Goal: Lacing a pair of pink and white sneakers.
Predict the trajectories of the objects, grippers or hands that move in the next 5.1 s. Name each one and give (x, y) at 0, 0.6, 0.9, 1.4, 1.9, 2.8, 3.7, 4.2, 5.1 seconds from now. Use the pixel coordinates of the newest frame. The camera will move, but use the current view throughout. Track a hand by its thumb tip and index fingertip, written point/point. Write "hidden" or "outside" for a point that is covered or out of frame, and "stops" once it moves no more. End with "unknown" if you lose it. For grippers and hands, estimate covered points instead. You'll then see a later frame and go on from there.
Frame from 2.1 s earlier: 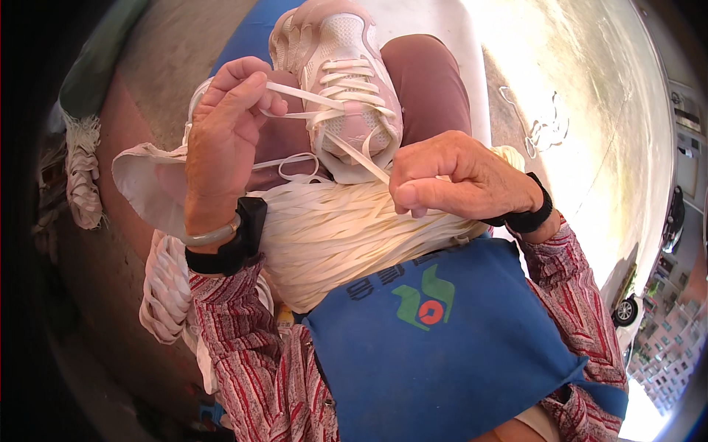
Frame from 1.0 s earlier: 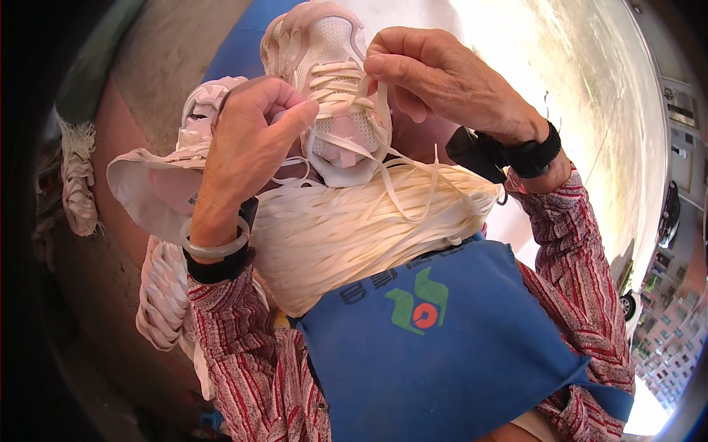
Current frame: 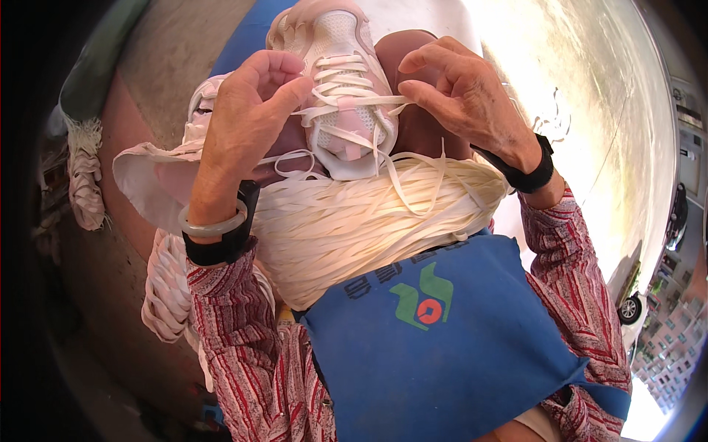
white shoelace: (345, 99) (308, 105) (333, 101) (342, 98) (342, 97) (343, 98) (340, 97) (344, 97) (345, 93)
pink and white sneaker: (342, 86) (329, 68) (335, 88) (339, 88) (341, 84) (340, 85) (339, 86) (342, 86) (345, 83)
left hand: (307, 81)/(304, 75) (315, 130)/(302, 122) (320, 129)/(310, 125) (329, 138)/(322, 133) (316, 119)/(312, 111) (310, 100)/(311, 98) (329, 150)/(339, 134) (340, 156)/(342, 138) (326, 155)/(322, 147)
right hand: (403, 93)/(403, 84) (330, 111)/(328, 93) (341, 75)/(347, 80) (387, 97)/(385, 84) (388, 105)/(390, 93) (396, 105)/(396, 92) (389, 108)/(395, 97) (391, 115)/(393, 95) (378, 117)/(385, 107)

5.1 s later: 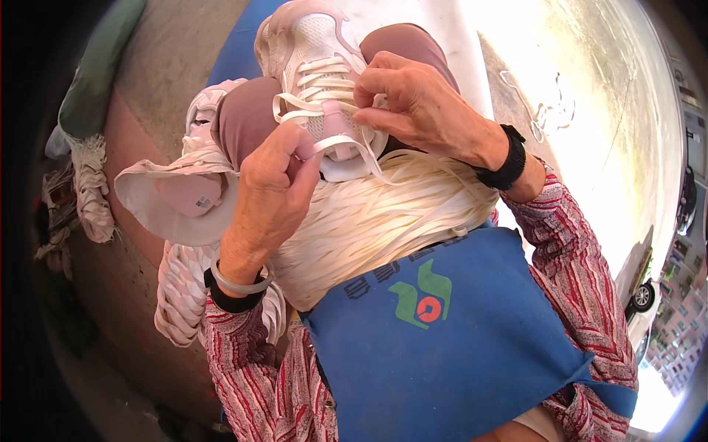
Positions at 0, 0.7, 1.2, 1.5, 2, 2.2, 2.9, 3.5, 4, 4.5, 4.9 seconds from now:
left hand: (315, 160)/(309, 153) (115, 281)/(111, 249) (229, 186)/(234, 174) (296, 133)/(286, 114) (313, 135)/(300, 133) (310, 126)/(298, 136) (307, 115)/(297, 95) (304, 100)/(304, 106) (297, 120)/(296, 115) (307, 135)/(295, 121) (308, 132)/(300, 128)
right hand: (362, 117)/(369, 106) (364, 115)/(362, 110) (358, 109)/(359, 99) (357, 111)/(362, 101) (364, 89)/(366, 90) (352, 112)/(359, 105) (358, 102)/(372, 106) (356, 104)/(357, 94) (352, 112)/(360, 109) (354, 106)/(364, 106) (357, 104)/(359, 106)

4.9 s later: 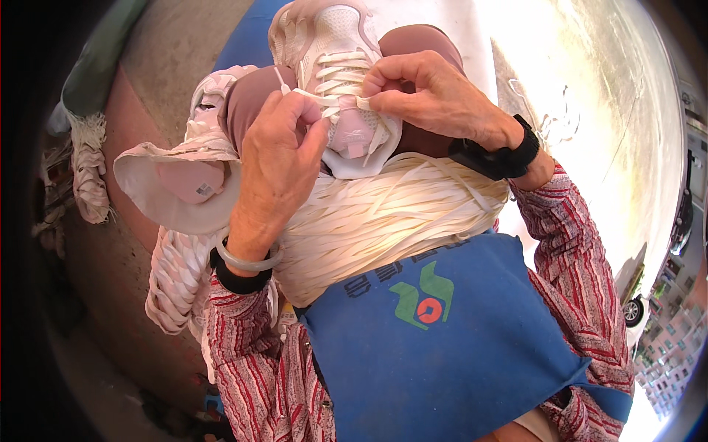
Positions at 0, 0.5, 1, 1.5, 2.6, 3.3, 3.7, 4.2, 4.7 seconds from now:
white shoelace: (343, 93) (349, 95) (343, 95) (349, 93) (320, 105) (343, 91) (341, 96) stops
pink and white sneaker: (342, 82) (344, 82) (341, 84) (343, 84) (324, 89) (345, 81) stops
left hand: (320, 126)/(313, 121) (329, 139)/(321, 136) (301, 126)/(299, 126) (306, 117)/(300, 110) (285, 210)/(292, 203) (270, 120)/(288, 141) (246, 192)/(269, 228) (239, 164)/(243, 147) (261, 167)/(265, 156)
right hand: (374, 102)/(375, 104) (409, 96)/(417, 97) (385, 90)/(391, 108) (388, 79)/(381, 81) (349, 115)/(367, 117) (408, 103)/(407, 96) (395, 142)/(391, 129) (378, 142)/(373, 133) (403, 176)/(414, 164)

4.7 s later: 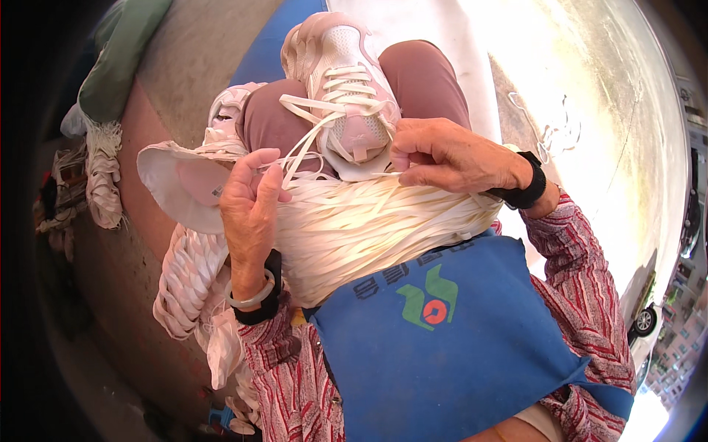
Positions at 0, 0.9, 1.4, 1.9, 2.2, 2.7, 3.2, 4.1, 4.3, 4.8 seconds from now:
left hand: (276, 167)/(280, 159) (309, 182)/(305, 175) (329, 142)/(334, 137) (365, 158)/(362, 153) (307, 133)/(296, 120) (325, 161)/(323, 156) (323, 171)/(321, 166) (325, 116)/(320, 112) (329, 119)/(326, 117) (331, 151)/(319, 139)
right hand: (404, 174)/(414, 164) (403, 121)/(402, 106) (373, 115)/(376, 104) (371, 115)/(372, 106) (385, 108)/(391, 106) (413, 112)/(417, 114) (386, 104)/(378, 92) (382, 104)/(376, 91) (426, 91)/(420, 92) (430, 79)/(421, 81)

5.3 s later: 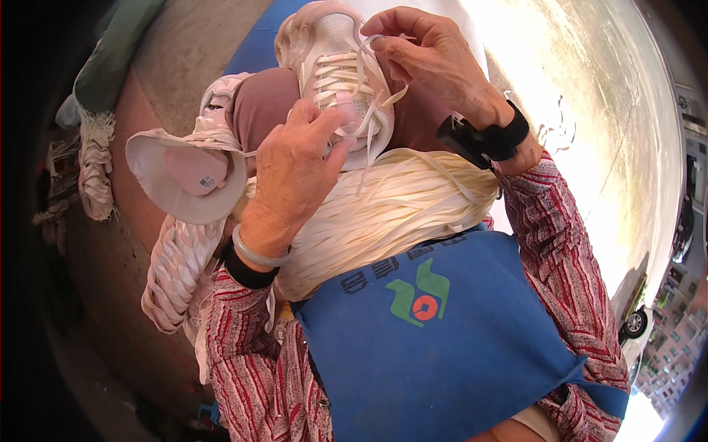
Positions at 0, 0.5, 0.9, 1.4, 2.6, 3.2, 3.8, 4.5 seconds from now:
white shoelace: (348, 85) (350, 82) (338, 76) (336, 85) (347, 82) (347, 88) (343, 86) (337, 96)
left hand: (341, 141)/(343, 121) (327, 69)/(325, 76) (345, 14)/(349, 21) (297, 97)/(296, 76) (297, 61)/(266, 80) (288, 113)/(271, 116) (309, 121)/(304, 111) (310, 137)/(302, 111)
right hand: (373, 35)/(365, 41) (349, 35)/(335, 37) (345, 31)/(320, 31) (357, 73)/(330, 57) (398, 143)/(395, 133) (385, 135)/(380, 127) (371, 160)/(370, 150) (380, 98)/(361, 80)

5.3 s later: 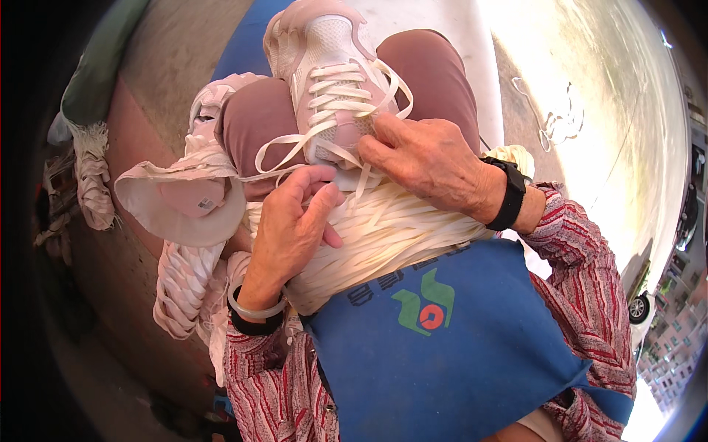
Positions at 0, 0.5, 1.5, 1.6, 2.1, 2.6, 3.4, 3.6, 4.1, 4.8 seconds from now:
left hand: (335, 187)/(332, 177) (320, 178)/(336, 182) (333, 191)/(336, 181) (334, 192)/(335, 180) (287, 152)/(288, 146) (311, 157)/(303, 139) (306, 130)/(306, 123) (312, 126)/(304, 123) (306, 109)/(298, 102) (307, 117)/(302, 115)
right hand: (382, 159)/(368, 149) (364, 201)/(365, 190) (350, 244)/(346, 226) (351, 249)/(344, 230) (388, 133)/(370, 116) (417, 152)/(414, 143) (385, 119)/(379, 105) (380, 113)/(381, 105) (382, 97)/(388, 91) (384, 107)/(387, 105)

